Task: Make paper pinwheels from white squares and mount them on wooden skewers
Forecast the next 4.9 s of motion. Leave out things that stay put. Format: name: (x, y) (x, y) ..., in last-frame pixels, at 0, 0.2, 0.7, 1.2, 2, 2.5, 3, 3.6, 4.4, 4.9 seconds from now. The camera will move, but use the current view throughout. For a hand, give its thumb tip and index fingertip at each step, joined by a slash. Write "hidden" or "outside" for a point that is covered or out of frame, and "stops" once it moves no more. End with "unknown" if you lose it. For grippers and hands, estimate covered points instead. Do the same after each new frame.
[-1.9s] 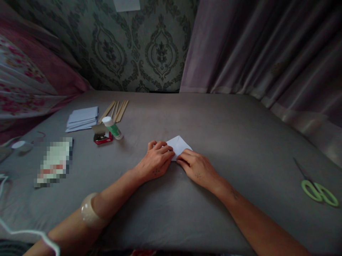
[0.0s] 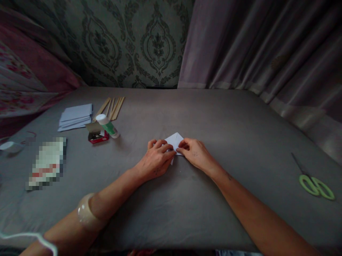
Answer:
left hand: (172, 157)/(178, 155) (173, 157)/(178, 156) (172, 156)/(178, 152) (173, 154)/(178, 151) (174, 154)/(177, 152) (175, 155)/(176, 152) (177, 159)/(174, 161) (175, 164)/(169, 169) (171, 155)/(161, 159) (166, 152)/(164, 156)
right hand: (178, 149)/(178, 148) (178, 149)/(177, 150) (178, 150)/(177, 151) (178, 149)/(176, 151) (179, 149)/(177, 150) (185, 147)/(180, 146) (185, 147)/(179, 146) (180, 150)/(175, 150) (184, 145)/(178, 143) (187, 140)/(188, 141)

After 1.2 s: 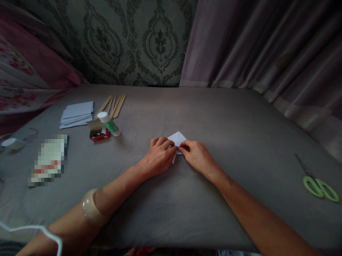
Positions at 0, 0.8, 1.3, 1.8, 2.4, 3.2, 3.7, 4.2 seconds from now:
left hand: (175, 153)/(179, 150) (175, 153)/(179, 150) (176, 154)/(178, 151) (178, 158)/(175, 160) (177, 163)/(170, 168) (172, 154)/(163, 158) (168, 151)/(165, 154) (157, 140)/(157, 143)
right hand: (180, 148)/(177, 150) (180, 148)/(178, 149) (187, 146)/(182, 145) (187, 146)/(180, 145) (181, 149)/(177, 148) (186, 144)/(179, 142) (189, 139)/(190, 140) (190, 146)/(182, 140)

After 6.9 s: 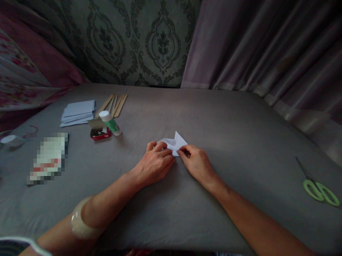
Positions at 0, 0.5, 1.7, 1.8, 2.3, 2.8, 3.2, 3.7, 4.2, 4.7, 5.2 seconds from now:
left hand: (174, 160)/(173, 162) (176, 160)/(176, 158) (176, 161)/(176, 159) (177, 161)/(176, 159) (176, 161)/(176, 160) (175, 160)/(173, 163) (162, 145)/(160, 153) (170, 152)/(166, 155) (165, 148)/(165, 149) (164, 143)/(165, 143) (165, 141)/(169, 138)
right hand: (179, 151)/(178, 153) (180, 151)/(179, 151) (179, 152)/(175, 150) (179, 152)/(175, 150) (178, 152)/(174, 150) (178, 153)/(175, 154) (179, 154)/(177, 156) (177, 147)/(174, 149) (201, 142)/(194, 139) (193, 149)/(185, 145) (183, 157)/(182, 158)

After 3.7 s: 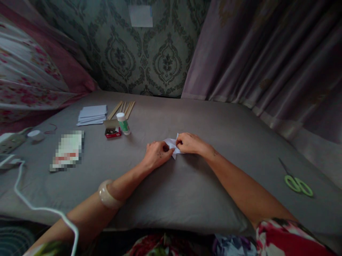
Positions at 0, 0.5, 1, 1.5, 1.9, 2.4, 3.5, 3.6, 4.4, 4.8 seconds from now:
left hand: (174, 149)/(169, 153) (169, 146)/(169, 148) (169, 141)/(169, 142) (169, 140)/(172, 138) (170, 143)/(173, 135) (177, 155)/(178, 155) (180, 158)/(179, 156) (180, 158)/(179, 156) (179, 157)/(181, 154) (179, 157)/(182, 154)
right hand: (179, 146)/(176, 148) (199, 142)/(194, 140) (193, 147)/(186, 143) (184, 154)/(183, 155) (184, 156)/(182, 157) (183, 156)/(181, 157) (183, 149)/(182, 147) stops

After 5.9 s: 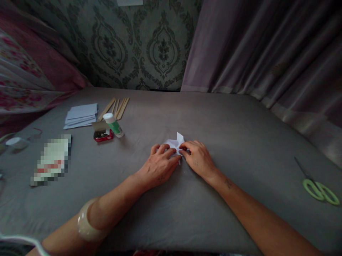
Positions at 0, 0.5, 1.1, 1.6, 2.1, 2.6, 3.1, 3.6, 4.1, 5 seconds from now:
white paper pinwheel: (177, 146) (177, 145) (176, 148) (174, 147) (174, 148) (177, 147) (175, 148) (179, 153) (178, 152) (178, 146)
left hand: (178, 163)/(181, 158) (178, 163)/(182, 159) (169, 151)/(172, 151) (165, 148)/(167, 147) (164, 147)/(167, 147) (163, 147)/(166, 147) (163, 148)/(167, 148) (147, 135)/(148, 129) (122, 132)/(111, 119) (155, 133)/(166, 143)
right hand: (181, 151)/(179, 150) (180, 151)/(176, 153) (186, 150)/(177, 151) (183, 149)/(176, 152) (182, 148)/(176, 152) (191, 147)/(182, 144) (181, 149)/(180, 149) (191, 142)/(190, 154) (191, 161)/(183, 156) (194, 163)/(183, 163)

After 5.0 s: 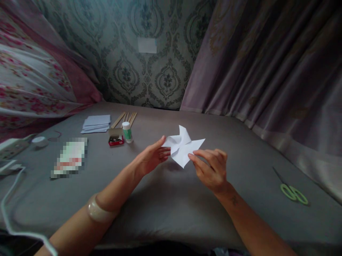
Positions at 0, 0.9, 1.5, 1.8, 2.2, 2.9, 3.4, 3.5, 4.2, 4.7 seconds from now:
white paper pinwheel: (182, 146) (175, 146) (173, 144) (172, 143) (172, 143) (172, 143) (170, 144) (170, 145) (172, 147) (180, 151)
left hand: (165, 137)/(172, 146) (170, 146)/(176, 143) (171, 145)/(174, 144) (171, 144)/(172, 146) (171, 145)/(173, 145) (173, 146)/(175, 144) (171, 147)/(173, 145) (171, 147)/(172, 148) (174, 152)/(175, 152) (165, 148)/(166, 148)
right hand: (194, 159)/(187, 155) (180, 161)/(179, 158) (182, 156)/(182, 156) (181, 152)/(181, 153) (178, 148)/(179, 150) (179, 147)/(179, 150) (178, 148)/(178, 148) (180, 147)/(181, 141) (175, 152)/(172, 151) (181, 155)/(179, 155)

